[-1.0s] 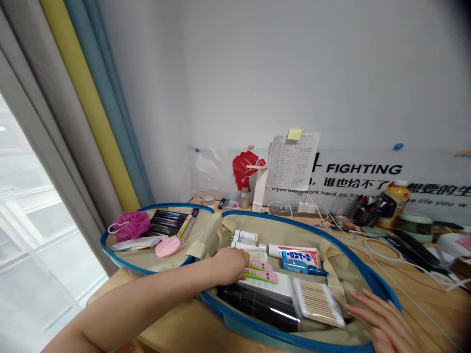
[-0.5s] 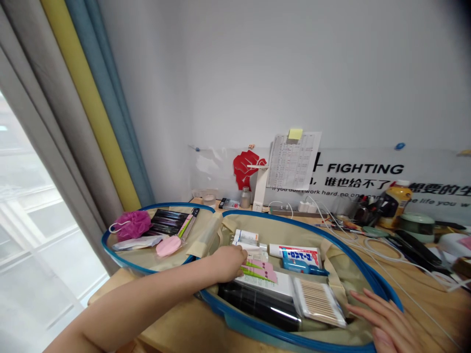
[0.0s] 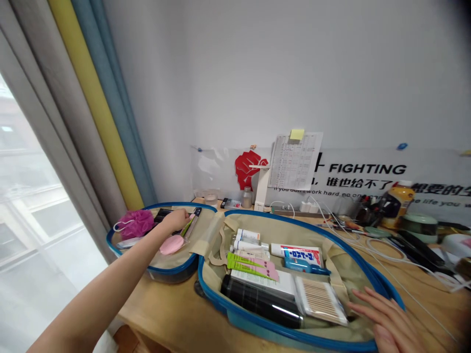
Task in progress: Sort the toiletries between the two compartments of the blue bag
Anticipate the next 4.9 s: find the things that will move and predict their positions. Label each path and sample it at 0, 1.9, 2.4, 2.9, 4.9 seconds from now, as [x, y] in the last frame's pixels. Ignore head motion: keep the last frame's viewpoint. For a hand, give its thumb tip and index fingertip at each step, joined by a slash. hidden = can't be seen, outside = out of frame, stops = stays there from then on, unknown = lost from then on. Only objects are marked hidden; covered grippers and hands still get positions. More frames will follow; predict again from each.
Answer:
green and pink sachet: [186, 227] [189, 238] [189, 226] [256, 268] [253, 279]
left hand: [195, 220]/[191, 216] [191, 241]/[190, 235] [193, 230]/[190, 226] [248, 267]/[255, 261] [177, 240]/[185, 241]

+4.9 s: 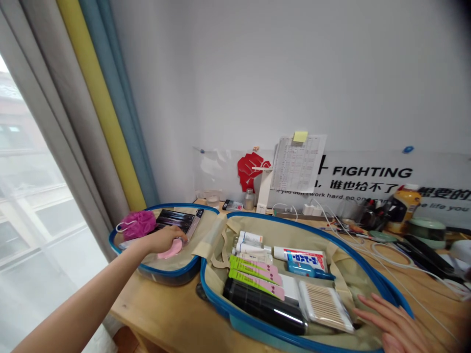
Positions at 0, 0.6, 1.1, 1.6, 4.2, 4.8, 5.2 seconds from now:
pink sponge in clear wrapper: [171, 248] [175, 246] [220, 231] [266, 288] [252, 289] stops
left hand: [179, 242]/[186, 242] [169, 253]/[167, 257] [193, 231]/[194, 232] [236, 268]/[244, 277] [179, 248]/[176, 246] [188, 246]/[179, 251] [202, 221]/[194, 234]

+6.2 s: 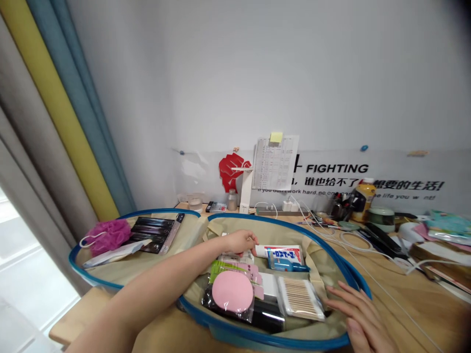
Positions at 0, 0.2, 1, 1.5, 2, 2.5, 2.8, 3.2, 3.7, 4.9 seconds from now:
small slim white tube: [250, 245] hidden hidden hidden hidden hidden hidden hidden [241, 236] hidden
left hand: [257, 245]/[257, 245] [263, 243]/[258, 247] [278, 277]/[278, 272] [270, 261]/[272, 254] [266, 260]/[270, 260] [254, 262]/[263, 270] [251, 263]/[262, 269] [265, 243]/[270, 247] [259, 215]/[248, 229] [265, 264]/[269, 264]

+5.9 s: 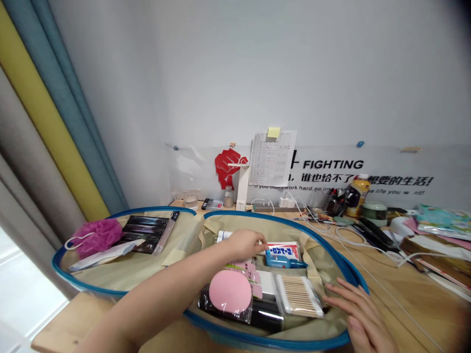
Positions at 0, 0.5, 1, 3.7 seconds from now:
left hand: [265, 246]/[265, 248] [256, 223]/[257, 222] [267, 242]/[267, 238] [103, 238]/[93, 226]

